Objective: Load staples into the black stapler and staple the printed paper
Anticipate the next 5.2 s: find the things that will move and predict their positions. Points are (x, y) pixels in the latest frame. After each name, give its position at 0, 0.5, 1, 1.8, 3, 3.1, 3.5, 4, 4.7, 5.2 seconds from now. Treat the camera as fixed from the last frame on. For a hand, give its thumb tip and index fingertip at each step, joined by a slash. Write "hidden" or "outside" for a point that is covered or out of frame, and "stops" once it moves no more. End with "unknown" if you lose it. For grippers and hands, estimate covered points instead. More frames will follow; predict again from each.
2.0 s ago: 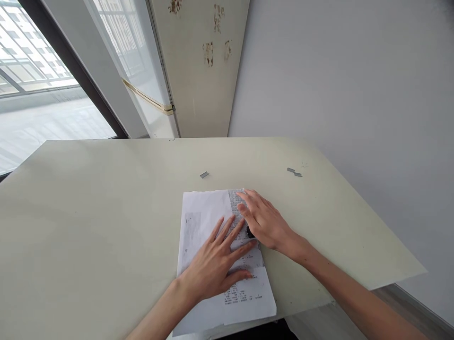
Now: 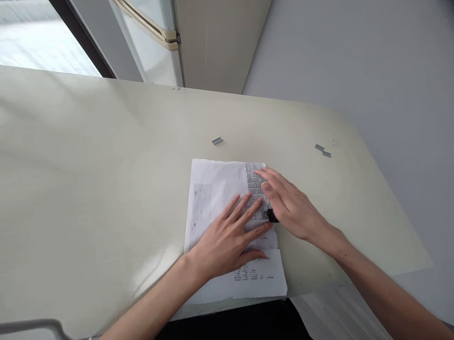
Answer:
black stapler: (274, 216) (270, 215) (270, 215) (273, 214) (268, 214) (265, 215) (293, 212) (292, 214) (349, 202) (321, 166)
printed paper: (233, 229) (233, 229) (233, 229) (233, 229) (233, 229) (233, 229) (233, 229) (233, 229) (301, 221) (365, 215)
right hand: (263, 185)/(253, 172) (261, 185)/(253, 172) (260, 184)/(252, 172) (263, 181)/(254, 171) (258, 184)/(252, 171) (257, 185)/(251, 172) (251, 188)/(245, 171) (286, 223)/(276, 204) (358, 209)/(349, 201) (325, 175)/(320, 166)

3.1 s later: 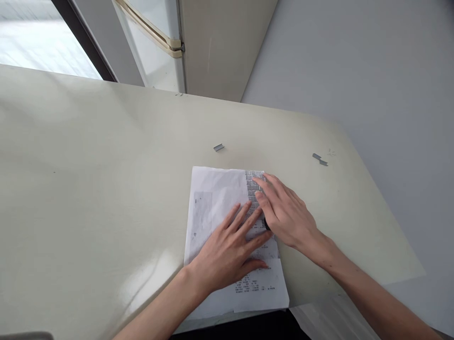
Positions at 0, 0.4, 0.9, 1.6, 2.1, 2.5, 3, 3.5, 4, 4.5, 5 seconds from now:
black stapler: (267, 225) (295, 222) (292, 223) (346, 212) (317, 178) (243, 179) (241, 179) (243, 181) (207, 207) (234, 188) (208, 162)
printed paper: (233, 236) (233, 236) (233, 236) (302, 231) (360, 225) (334, 218) stops
left hand: (267, 266)/(275, 229) (267, 265)/(276, 231) (224, 254)/(237, 221) (263, 234)/(278, 205) (284, 210)/(290, 194) (189, 161)/(196, 166) (196, 163)/(200, 171) (189, 159)/(202, 160) (162, 167)/(173, 159) (188, 181)/(196, 167) (164, 168)/(173, 163)
right hand: (259, 194)/(253, 180) (253, 196)/(246, 179) (288, 233)/(278, 213) (358, 220)/(348, 211) (327, 186)/(321, 177) (246, 183)/(241, 172) (265, 165)/(253, 161) (244, 187)/(242, 178) (211, 195)/(206, 211) (237, 190)/(238, 180) (211, 166)/(211, 156)

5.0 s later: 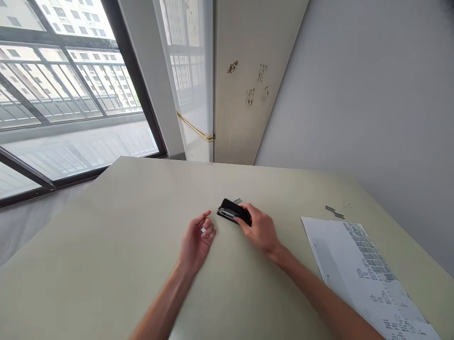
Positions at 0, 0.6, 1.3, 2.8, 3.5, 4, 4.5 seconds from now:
black stapler: (235, 212) (227, 201) stops
printed paper: (356, 274) (356, 274) (356, 274) (361, 279) (267, 298) (243, 298) (236, 290)
strip of staples: hidden (217, 236) (326, 206) (329, 210) stops
left hand: (206, 217)/(211, 214) (203, 215)/(220, 211) (215, 215)/(222, 207) (219, 284)/(214, 278) (222, 298)/(221, 284) (209, 312)/(216, 278) (190, 295)/(191, 264)
right hand: (237, 216)/(237, 208) (215, 238)/(217, 236) (326, 207)/(326, 209) (405, 319)/(407, 286) (296, 335)/(305, 294) outside/(276, 298) (335, 308)/(317, 287)

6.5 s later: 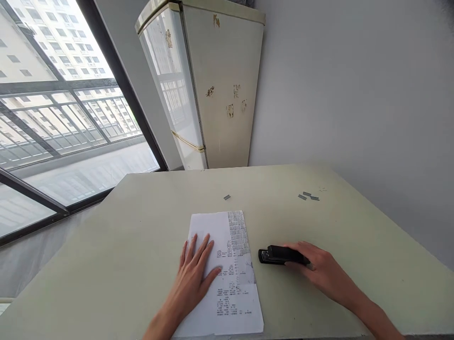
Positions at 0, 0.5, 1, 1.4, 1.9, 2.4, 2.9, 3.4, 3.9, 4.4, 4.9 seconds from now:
printed paper: (219, 267) (207, 264) stops
strip of staples: (227, 196) (227, 196) (227, 196) (227, 196) (227, 196) (227, 196) (234, 210) (242, 227) (253, 249) stops
left hand: (217, 268)/(215, 240) (206, 264)/(206, 237) (233, 271)/(238, 254) (262, 261)/(262, 249) (253, 256)/(252, 253) (229, 202)/(227, 197) (235, 208)/(236, 211) (243, 249)/(249, 243) (251, 249)/(256, 249) (253, 251)/(256, 248) (251, 251)/(251, 247)
right hand: (287, 261)/(279, 249) (298, 240)/(287, 236) (299, 243)/(290, 237) (299, 245)/(292, 236) (285, 258)/(284, 249) stops

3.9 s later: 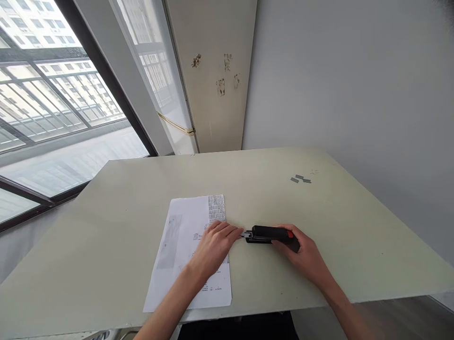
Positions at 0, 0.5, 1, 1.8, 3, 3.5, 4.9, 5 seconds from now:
black stapler: (272, 235) (273, 236) (273, 235) (271, 245) (263, 247) (268, 247) (262, 249) (261, 250)
printed paper: (192, 249) (192, 249) (192, 249) (192, 249) (209, 263) (223, 262) (227, 263) (227, 263)
left hand: (239, 235)/(245, 234) (242, 236)/(245, 233) (240, 237)/(240, 232) (256, 253)/(251, 242) (217, 207)/(213, 208) (219, 204)/(217, 199) (255, 297)/(258, 259) (256, 298)/(259, 260)
right hand: (275, 239)/(275, 230) (275, 239)/(275, 230) (275, 239)/(275, 230) (273, 247)/(272, 242) (258, 255)/(252, 244) (259, 245)/(255, 234) (243, 220)/(244, 210) (242, 221)/(244, 211)

